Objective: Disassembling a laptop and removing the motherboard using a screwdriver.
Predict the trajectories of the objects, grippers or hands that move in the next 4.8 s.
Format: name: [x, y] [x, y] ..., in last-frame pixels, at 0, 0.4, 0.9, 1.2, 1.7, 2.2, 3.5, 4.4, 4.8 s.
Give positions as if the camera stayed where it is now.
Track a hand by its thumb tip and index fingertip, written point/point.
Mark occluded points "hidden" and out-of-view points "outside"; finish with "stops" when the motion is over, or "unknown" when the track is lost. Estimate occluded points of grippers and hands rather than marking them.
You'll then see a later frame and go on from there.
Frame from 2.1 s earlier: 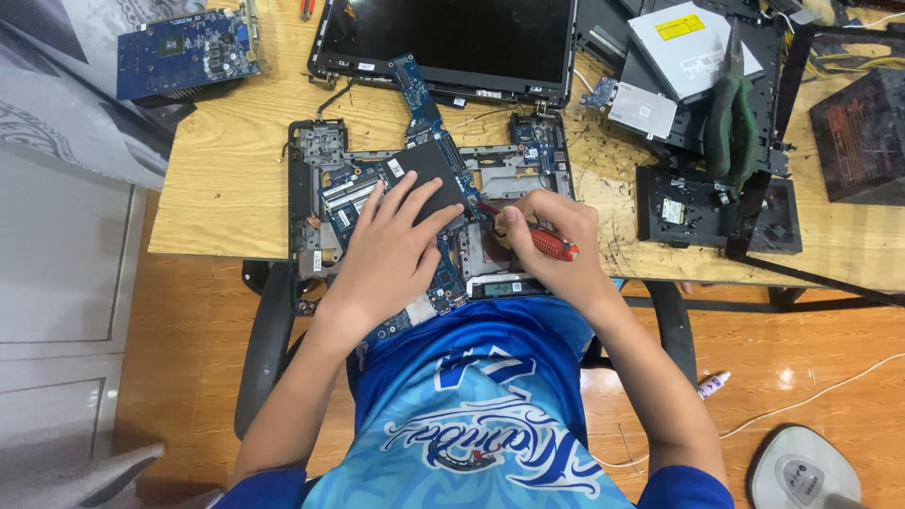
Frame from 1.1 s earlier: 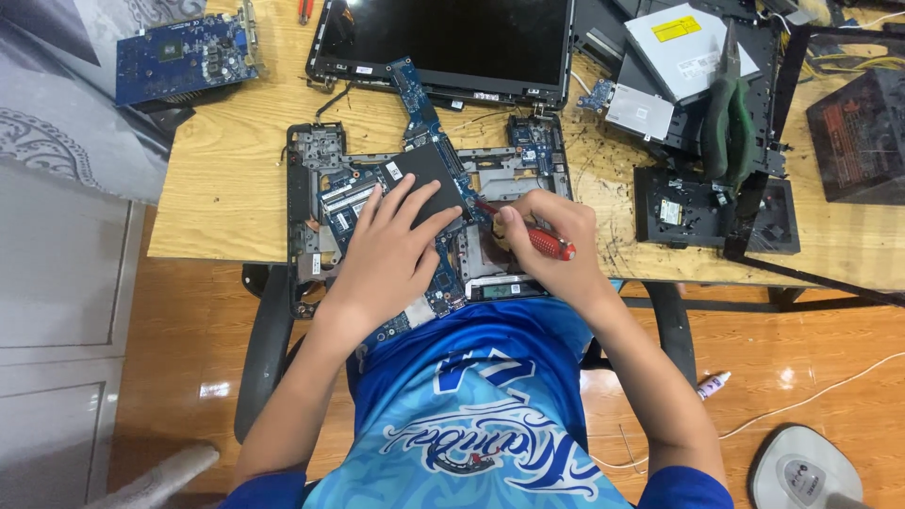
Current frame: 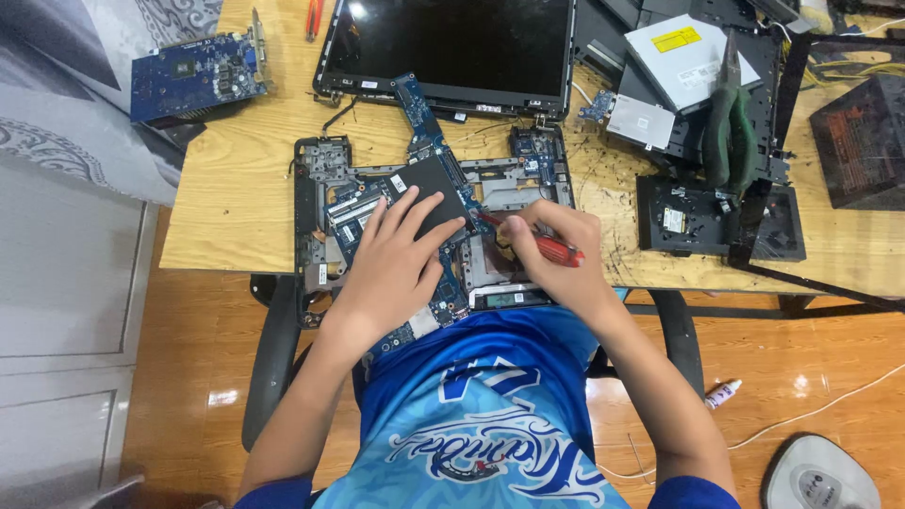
red-handled screwdriver: [533, 239] [535, 241] [535, 243] [530, 242] [536, 244] [529, 245] [530, 248] [519, 254] [517, 251]
right hand: [510, 220]/[514, 232] [515, 219]/[519, 234] [514, 219]/[518, 233] [509, 220]/[516, 234] [515, 221]/[521, 237] [508, 223]/[517, 238] [510, 226]/[514, 240] [497, 239]/[503, 243] [494, 241]/[500, 241]

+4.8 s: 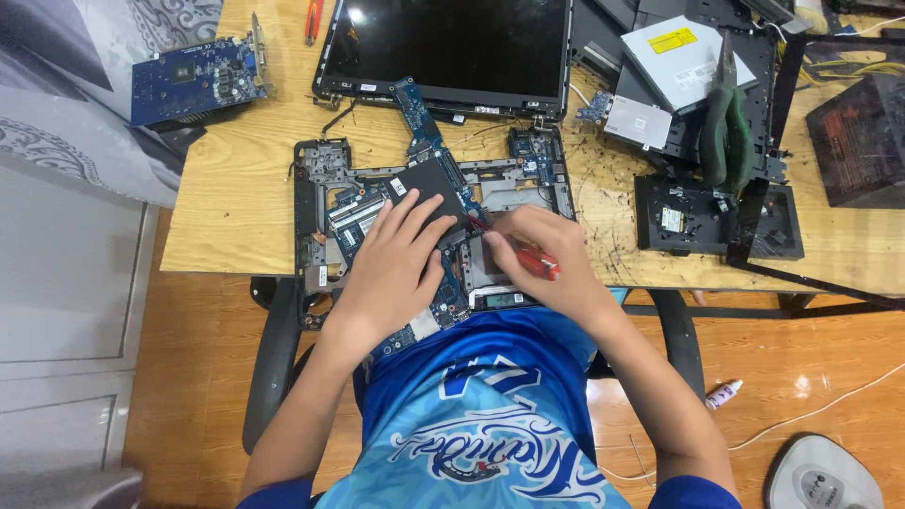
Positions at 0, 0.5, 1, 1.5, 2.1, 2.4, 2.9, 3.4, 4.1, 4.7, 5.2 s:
red-handled screwdriver: [515, 249] [518, 254] [517, 253] [511, 255] [501, 272] [499, 271] [499, 272] [498, 280] [494, 271] [492, 247] [483, 232]
right hand: [491, 238]/[497, 238] [499, 237]/[499, 243] [495, 239]/[503, 245] [490, 243]/[502, 252] [482, 265]/[492, 265] [479, 265]/[490, 266] [479, 264]/[492, 266] [479, 277]/[491, 276] [472, 269]/[487, 267] [472, 256]/[474, 239] [468, 244]/[458, 207]

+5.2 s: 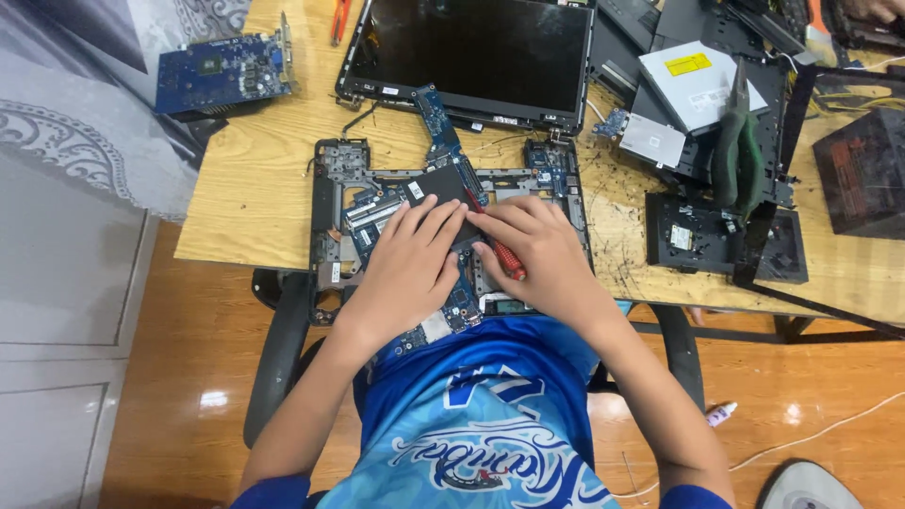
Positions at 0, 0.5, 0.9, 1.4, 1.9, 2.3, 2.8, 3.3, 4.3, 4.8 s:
blue laptop motherboard: [423, 240] [423, 242] [423, 241] [440, 239] [433, 275] stops
red-handled screwdriver: [493, 239] [499, 241] [499, 247] [526, 241] [517, 274] stops
left hand: [450, 256]/[459, 208] [450, 236]/[447, 186] [486, 505]/[543, 490] [475, 359]/[488, 275] [454, 238]/[441, 198] [454, 229]/[448, 208] [452, 234]/[453, 213] [481, 263]/[477, 226] [476, 255]/[480, 220] [468, 255]/[477, 219]
right hand: [478, 250]/[470, 213] [484, 253]/[477, 220] [481, 263]/[475, 229] [511, 244]/[504, 219] [506, 281]/[497, 254] [499, 284]/[519, 271] [504, 281]/[520, 269] [502, 281]/[513, 273] [501, 279]/[510, 269] [504, 286]/[515, 270]

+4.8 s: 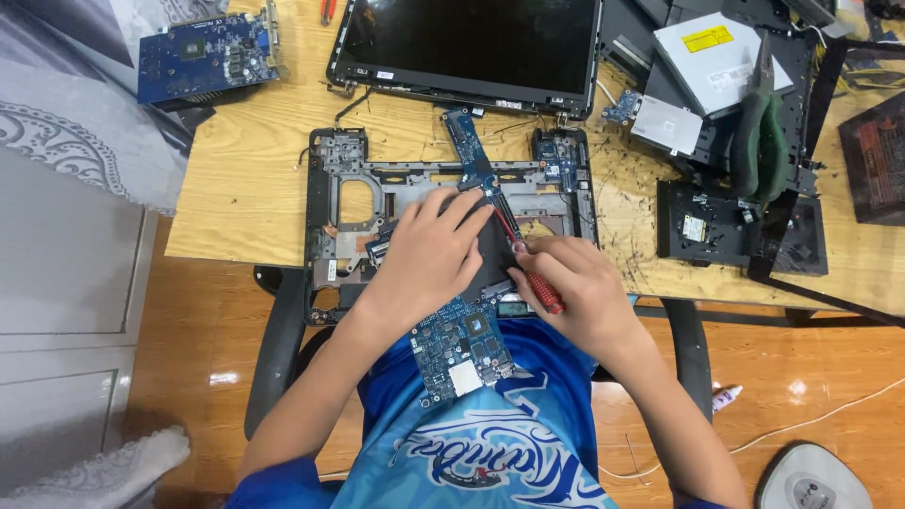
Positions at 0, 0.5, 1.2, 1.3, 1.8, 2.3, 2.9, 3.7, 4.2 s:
red-handled screwdriver: [525, 262] [521, 254] [523, 260] [519, 268] [515, 269] [510, 270] [510, 265] [518, 287] [518, 285]
right hand: [513, 279]/[525, 264] [507, 273]/[517, 251] [509, 279]/[519, 260] [511, 286]/[514, 265] [494, 287]/[510, 264] [479, 307]/[500, 253] [494, 291]/[501, 248] [509, 305]/[510, 274] [507, 305]/[508, 275]

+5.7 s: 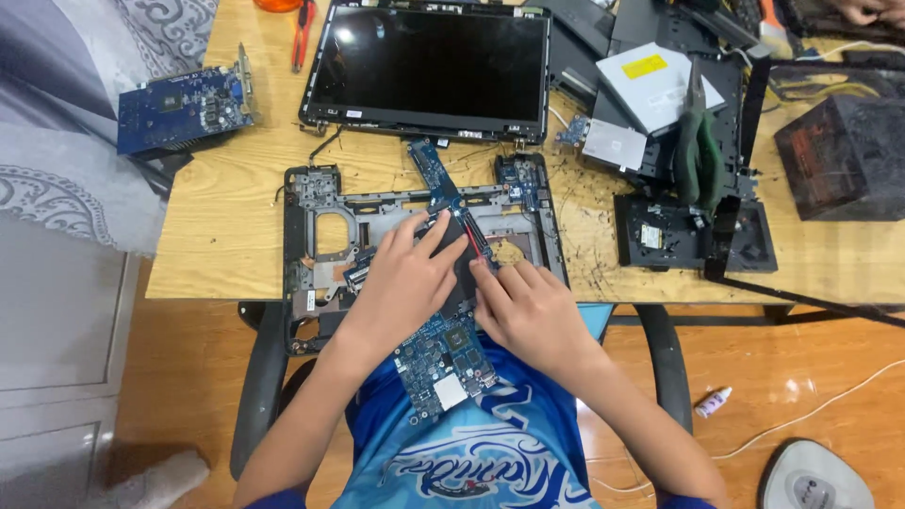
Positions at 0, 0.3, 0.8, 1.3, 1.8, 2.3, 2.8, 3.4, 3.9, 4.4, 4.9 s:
red-handled screwdriver: [482, 271] [494, 288] [490, 284] [496, 282] [492, 282] [501, 282] [506, 265] [505, 265] [522, 288] stops
right hand: [480, 298]/[476, 266] [491, 313]/[488, 283] [492, 310]/[484, 282] [490, 313]/[490, 280] [493, 311]/[486, 277] [509, 303]/[500, 283] [514, 278]/[498, 255] [510, 281]/[494, 256] [526, 303]/[511, 279] stops

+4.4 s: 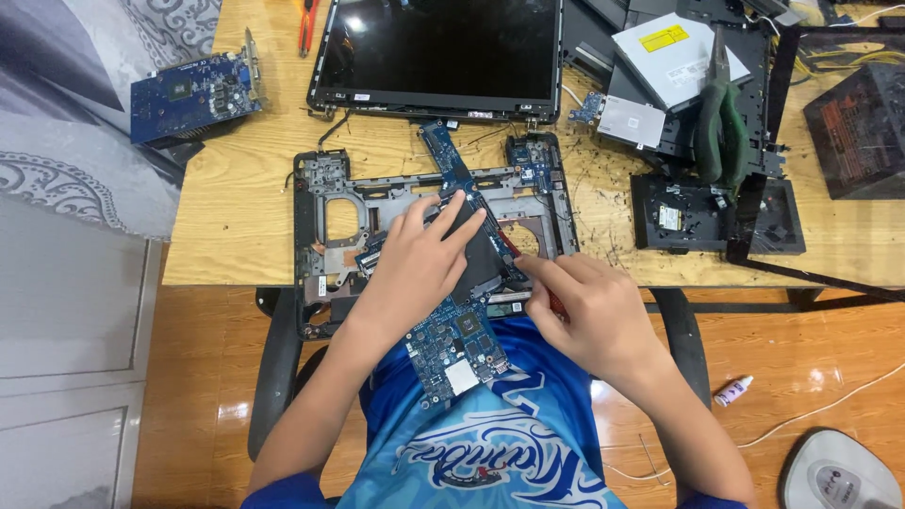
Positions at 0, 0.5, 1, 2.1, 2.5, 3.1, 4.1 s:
red-handled screwdriver: [534, 274] [534, 273] [517, 250] [527, 277] [518, 258] [513, 244] [482, 242]
left hand: [462, 255]/[479, 212] [462, 255]/[479, 211] [463, 255]/[478, 210] [461, 256]/[478, 211] [461, 257]/[478, 211] [460, 255]/[477, 211] [454, 238]/[439, 201]
right hand: [538, 289]/[523, 263] [541, 290]/[528, 265] [522, 271]/[509, 240] [528, 305]/[522, 274] [526, 287]/[513, 252] [523, 267]/[508, 240] [490, 257]/[474, 230]

